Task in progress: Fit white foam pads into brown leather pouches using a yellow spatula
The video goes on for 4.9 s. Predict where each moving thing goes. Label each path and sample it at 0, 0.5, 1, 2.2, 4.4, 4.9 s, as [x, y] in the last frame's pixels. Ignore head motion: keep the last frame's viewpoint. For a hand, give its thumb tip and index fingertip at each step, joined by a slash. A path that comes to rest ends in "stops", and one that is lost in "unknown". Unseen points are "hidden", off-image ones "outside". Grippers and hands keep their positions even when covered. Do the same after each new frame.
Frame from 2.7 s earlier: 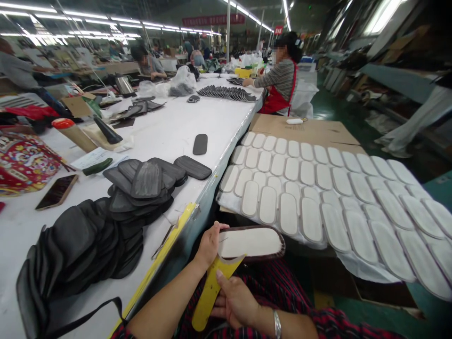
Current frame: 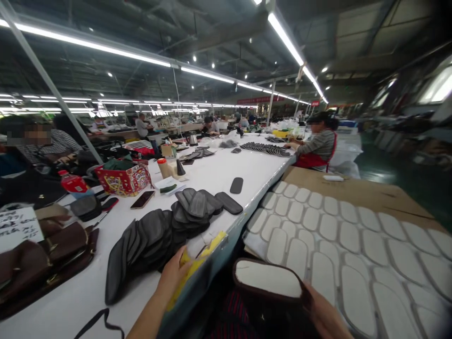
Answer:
yellow spatula: [185, 271] [198, 256] [194, 252] stops
brown leather pouch with white pad: [270, 292] [269, 283] [269, 283] [273, 294] hidden hidden
brown oval leather panel: hidden hidden [197, 208] [272, 276] [267, 272] [269, 270]
left hand: [191, 261]/[187, 246] [202, 239]/[204, 241] [190, 200]/[190, 199] [242, 266]/[238, 279] unknown

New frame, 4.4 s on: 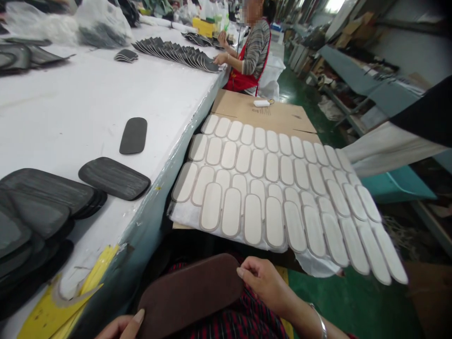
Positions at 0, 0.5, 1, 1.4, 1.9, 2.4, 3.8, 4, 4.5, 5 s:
brown oval leather panel: [191, 294] [192, 291] [197, 289] [191, 299] [193, 301] [192, 298] [188, 300] stops
right hand: [239, 269]/[243, 280] [240, 269]/[243, 279] [239, 269]/[243, 278] [240, 272]/[243, 281] [241, 275]/[245, 281] [241, 273]/[246, 284] outside/[162, 282] outside/[154, 285] outside/[156, 284] outside/[157, 284]

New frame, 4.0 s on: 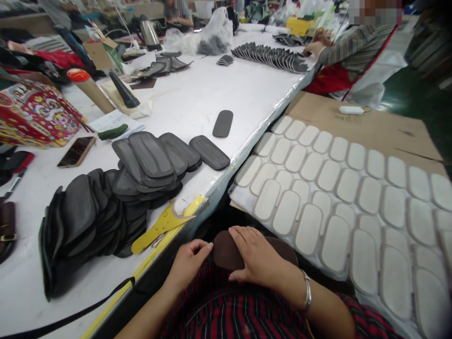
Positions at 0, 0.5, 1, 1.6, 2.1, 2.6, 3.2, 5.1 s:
left hand: [213, 245]/[213, 252] [223, 250]/[214, 261] [217, 250]/[212, 263] [216, 251]/[209, 264] [214, 261]/[227, 253] [237, 277]/[245, 257] [270, 272]/[265, 260] [217, 247]/[220, 233]
right hand: [231, 281]/[229, 230] [233, 280]/[231, 231] [233, 281]/[232, 231] [231, 279]/[228, 233] [232, 281]/[229, 233] [247, 288]/[243, 251] [317, 286]/[303, 267] unknown

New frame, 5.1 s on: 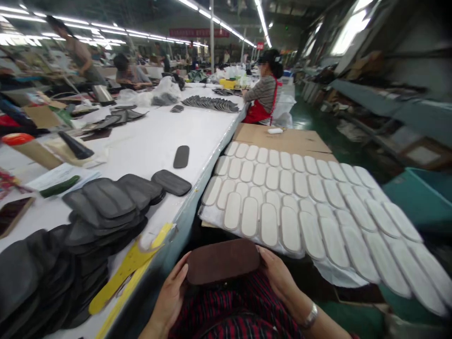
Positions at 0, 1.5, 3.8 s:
left hand: [188, 263]/[191, 252] [258, 266]/[255, 240] [194, 278]/[171, 255]

